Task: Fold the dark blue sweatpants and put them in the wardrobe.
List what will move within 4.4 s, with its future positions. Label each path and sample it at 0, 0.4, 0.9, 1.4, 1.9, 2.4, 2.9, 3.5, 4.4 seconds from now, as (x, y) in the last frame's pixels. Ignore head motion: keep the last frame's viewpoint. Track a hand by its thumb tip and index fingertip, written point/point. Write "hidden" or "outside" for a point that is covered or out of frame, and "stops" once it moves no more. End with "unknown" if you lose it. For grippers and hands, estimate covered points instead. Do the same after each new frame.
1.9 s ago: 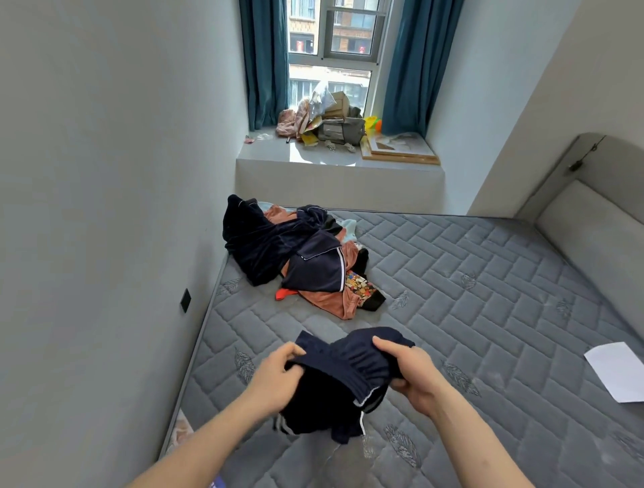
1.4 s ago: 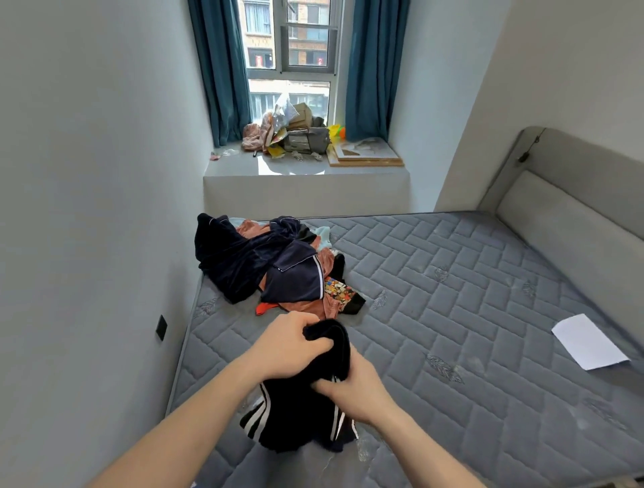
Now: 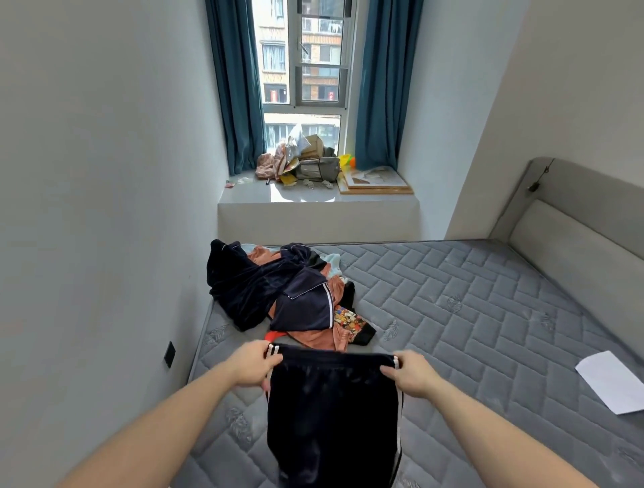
dark blue sweatpants with white stripes: (334, 418) (343, 232) (355, 270) (358, 451) outside (355, 467) (363, 452) (360, 480) (363, 460)
left hand: (279, 358)/(273, 366) (292, 123)/(281, 133) (294, 239)/(280, 245) outside outside outside outside outside (350, 458)/(342, 476)
right hand: (381, 370)/(386, 376) (419, 151)/(412, 151) (430, 240)/(424, 233) outside outside outside outside outside outside

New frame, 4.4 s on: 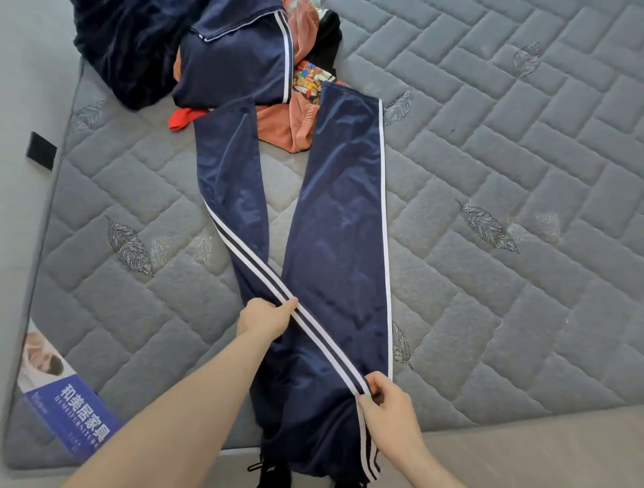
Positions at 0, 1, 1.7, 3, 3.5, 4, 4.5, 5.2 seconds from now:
dark blue sweatpants with white stripes: (314, 302) (326, 273) (332, 224) (339, 215) (333, 206) (337, 241) (335, 280) (336, 318)
left hand: (294, 298)/(281, 319) (267, 253)/(228, 228) (290, 244)/(218, 205) (292, 244)/(221, 210) (290, 248)/(221, 209) (289, 247)/(219, 201) (315, 429)/(295, 402) outside
right hand: (361, 398)/(362, 399) (331, 254)/(346, 234) (361, 209)/(369, 184) (355, 131)/(379, 128) (355, 91)/(371, 70) (360, 298)/(377, 292) (361, 418)/(369, 419) (376, 438)/(363, 442)

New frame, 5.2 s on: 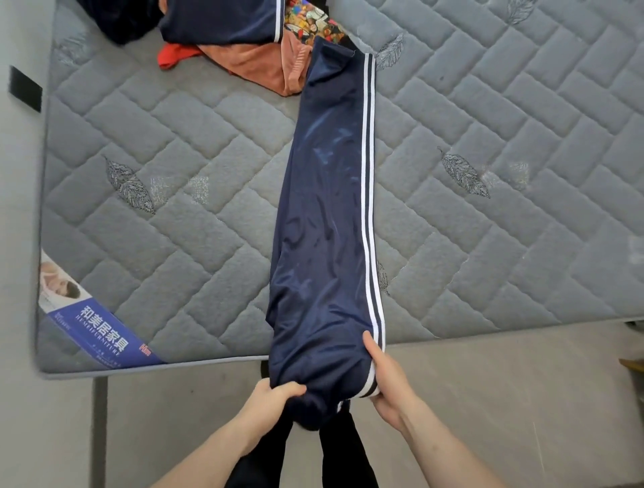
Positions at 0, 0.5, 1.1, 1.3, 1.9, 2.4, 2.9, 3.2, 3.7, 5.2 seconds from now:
dark blue sweatpants with white stripes: (324, 247) (323, 267) (328, 180) (328, 178) (320, 251) (325, 250) (323, 219) (324, 223) (344, 259) (342, 267)
left hand: (308, 390)/(302, 387) (303, 404)/(304, 399) (289, 151)/(293, 161) (283, 213)/(258, 206) (274, 336)/(260, 331) (278, 232)/(278, 233) (293, 229)/(266, 227) (313, 254)/(301, 255) (317, 237)/(298, 224) (302, 231)/(304, 203)
right hand: (355, 336)/(344, 344) (340, 392)/(342, 394) (385, 160)/(385, 167) (374, 209)/(397, 206) (357, 335)/(361, 335) (389, 251)/(386, 260) (355, 248)/(384, 253) (341, 245)/(352, 261) (377, 239)/(387, 250) (385, 236)/(373, 229)

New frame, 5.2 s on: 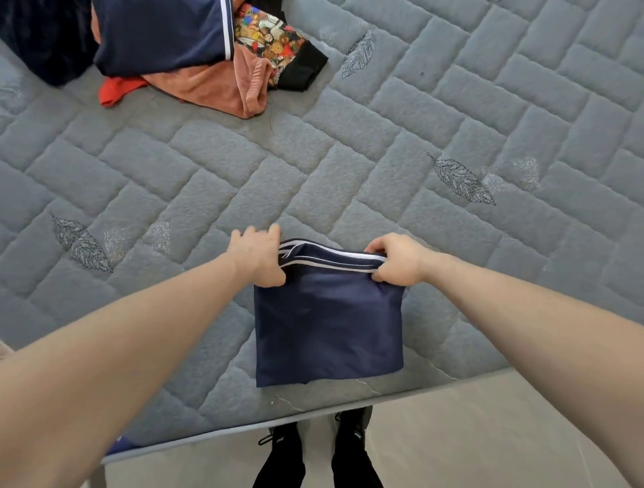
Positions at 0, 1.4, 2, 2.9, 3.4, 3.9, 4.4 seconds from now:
dark blue sweatpants with white stripes: (329, 314) (325, 342) (334, 424) hidden hidden hidden hidden
left hand: (276, 276)/(278, 240) (309, 338)/(255, 315) (290, 385)/(289, 368) unknown
right hand: (375, 272)/(361, 264) (365, 341)/(386, 316) (391, 400)/(401, 378) unknown

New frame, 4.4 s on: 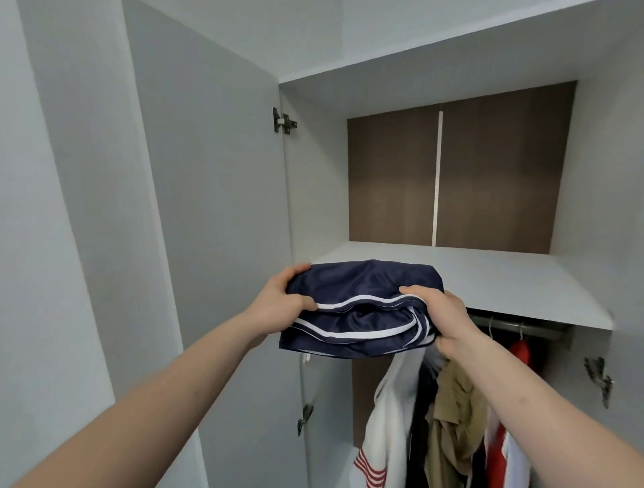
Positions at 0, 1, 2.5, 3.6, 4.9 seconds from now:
dark blue sweatpants with white stripes: (362, 307) (390, 251) (370, 234) (369, 234) hidden
left hand: (315, 305)/(311, 266) (391, 271)/(388, 254) (346, 262)/(345, 257) (347, 272)/(344, 267) unknown
right hand: (398, 294)/(405, 290) (408, 239)/(432, 243) (379, 246)/(383, 235) (381, 271)/(386, 264) unknown

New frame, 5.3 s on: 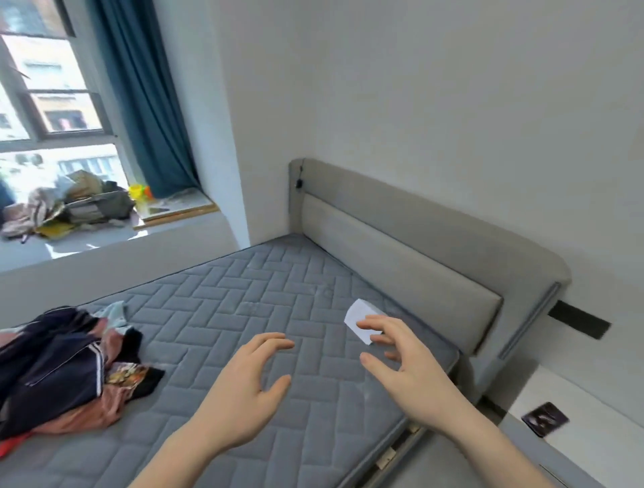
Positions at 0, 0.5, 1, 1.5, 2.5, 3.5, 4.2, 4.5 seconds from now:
navy track garment with white trim: (58, 380) (58, 380) (58, 380) (58, 380) (50, 386) outside outside outside
left hand: (288, 379)/(296, 349) (87, 468)/(87, 430) outside outside outside outside outside outside
right hand: (363, 357)/(357, 328) (184, 377)/(171, 355) (28, 424)/(5, 403) outside (61, 408)/(80, 391) outside outside outside

